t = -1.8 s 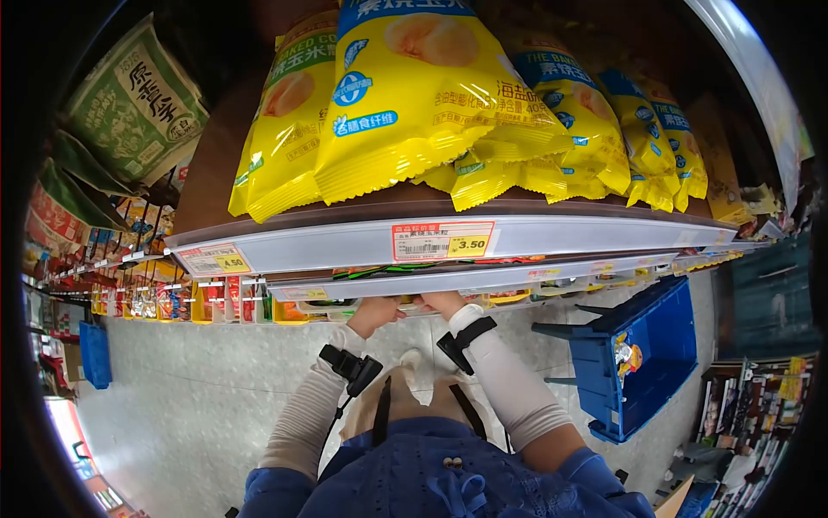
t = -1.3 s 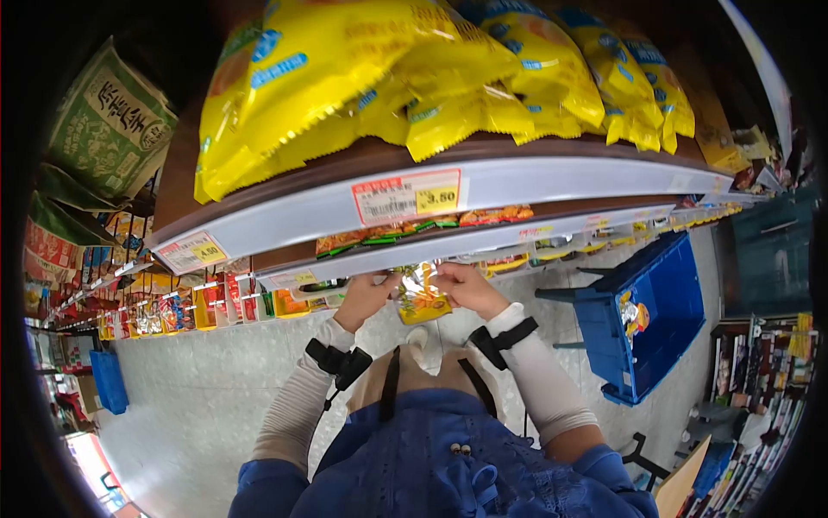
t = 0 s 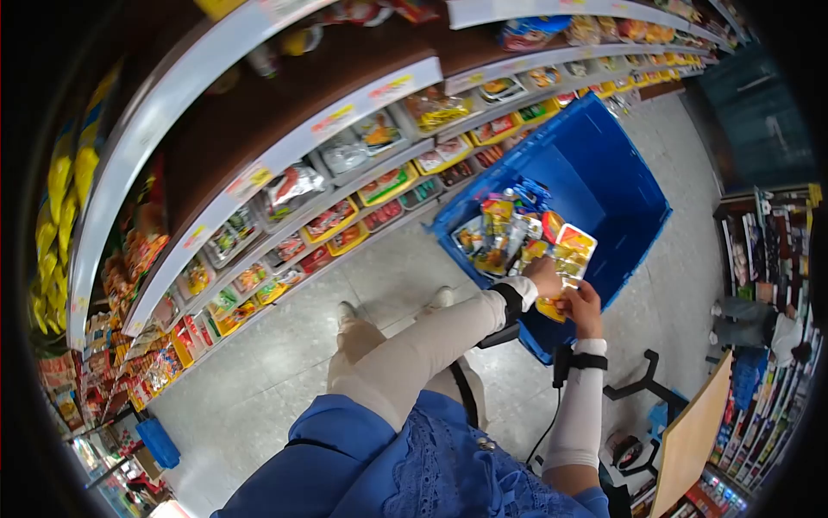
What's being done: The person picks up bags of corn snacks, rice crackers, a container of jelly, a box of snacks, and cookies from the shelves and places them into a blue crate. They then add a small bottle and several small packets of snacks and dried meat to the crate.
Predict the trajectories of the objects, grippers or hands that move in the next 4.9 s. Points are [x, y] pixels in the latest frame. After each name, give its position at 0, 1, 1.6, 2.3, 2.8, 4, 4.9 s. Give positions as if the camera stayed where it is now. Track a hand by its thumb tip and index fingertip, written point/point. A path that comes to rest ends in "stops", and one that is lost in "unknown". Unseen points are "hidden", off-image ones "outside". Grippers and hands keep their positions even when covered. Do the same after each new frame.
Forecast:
yellow and silver snack packet: [567, 268] [538, 274] hidden hidden hidden hidden hidden
green and white snack packet: hidden hidden [242, 283] [242, 283] [242, 283] [246, 278] [319, 336]
left hand: [556, 280]/[550, 272] [548, 278]/[548, 275] [319, 346]/[328, 331] [242, 326]/[250, 319] [235, 297]/[239, 288] [234, 288]/[240, 283] [310, 339]/[316, 333]
right hand: [568, 288]/[567, 282] [555, 278]/[555, 270] [332, 348]/[333, 333] [265, 325]/[264, 318] [250, 294]/[254, 281] [249, 284]/[251, 274] [330, 346]/[330, 336]

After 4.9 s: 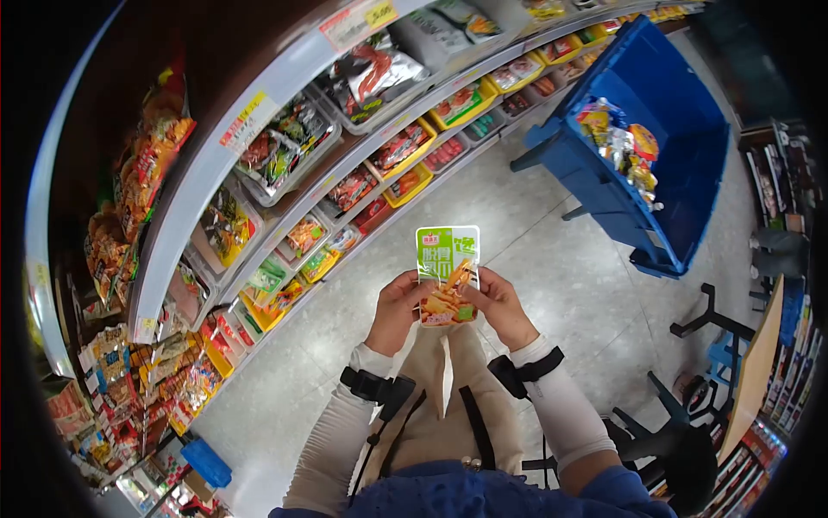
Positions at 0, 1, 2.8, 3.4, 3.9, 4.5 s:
green and white snack packet: [448, 275] [673, 179] hidden hidden hidden hidden
green and white snack packet: [304, 234] [304, 234] [299, 242] [329, 253] [369, 267] [680, 161]
left hand: [430, 284]/[433, 275] [679, 188]/[673, 176] [302, 257]/[301, 251] [294, 250]/[295, 243] [367, 281]/[376, 280] [672, 162]/[667, 167]
right hand: [465, 287]/[458, 274] [677, 192]/[676, 181] [310, 242]/[304, 226] [304, 236]/[309, 235] [392, 285]/[393, 288] [686, 181]/[675, 173]

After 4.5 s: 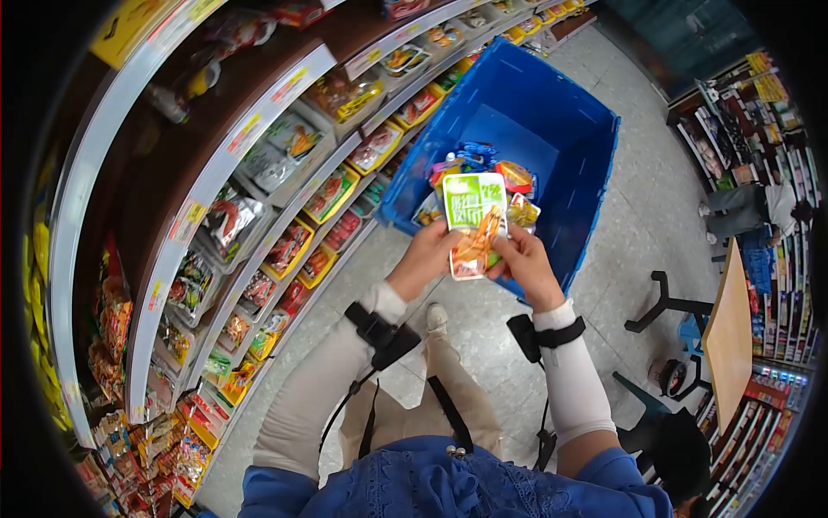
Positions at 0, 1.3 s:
green and white snack packet: [475, 225] [456, 210]
left hand: [463, 232]/[471, 232] [462, 205]/[466, 195]
right hand: [495, 240]/[488, 231] [488, 211]/[481, 201]

